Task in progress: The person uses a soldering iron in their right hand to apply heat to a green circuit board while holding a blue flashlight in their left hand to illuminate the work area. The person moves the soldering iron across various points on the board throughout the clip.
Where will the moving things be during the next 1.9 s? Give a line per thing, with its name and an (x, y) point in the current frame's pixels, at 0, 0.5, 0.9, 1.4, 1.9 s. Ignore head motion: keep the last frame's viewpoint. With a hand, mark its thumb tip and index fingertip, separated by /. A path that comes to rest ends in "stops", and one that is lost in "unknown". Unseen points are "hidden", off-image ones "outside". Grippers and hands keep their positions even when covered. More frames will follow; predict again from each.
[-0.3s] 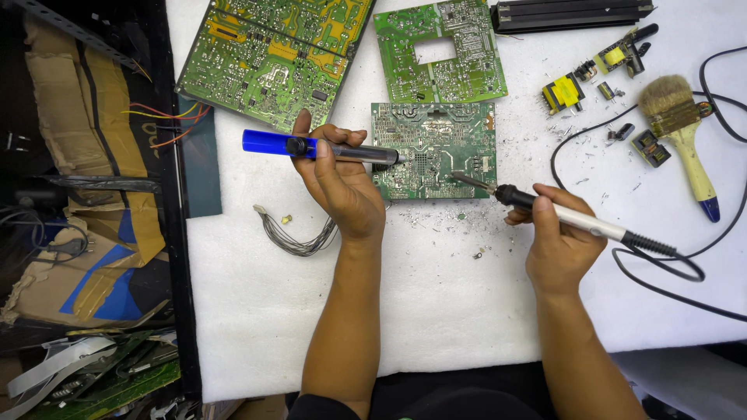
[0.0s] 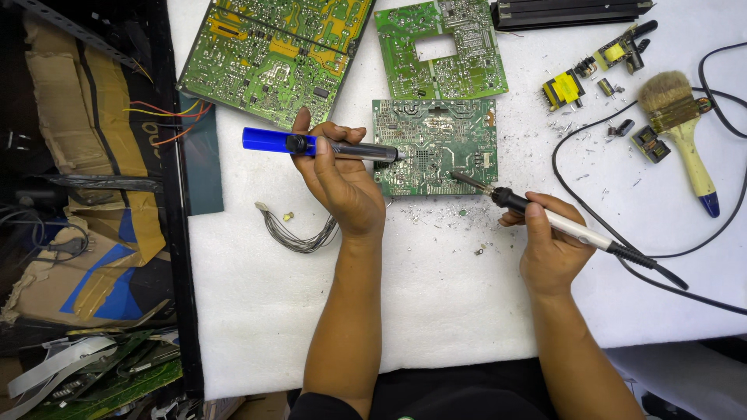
white and black soldering iron: (556, 219) (571, 218) (582, 217) (554, 219) (567, 209)
right hand: (531, 204)/(526, 197) (551, 201)/(543, 199) (565, 200)/(558, 197) (533, 200)/(527, 199) (549, 193)/(540, 193)

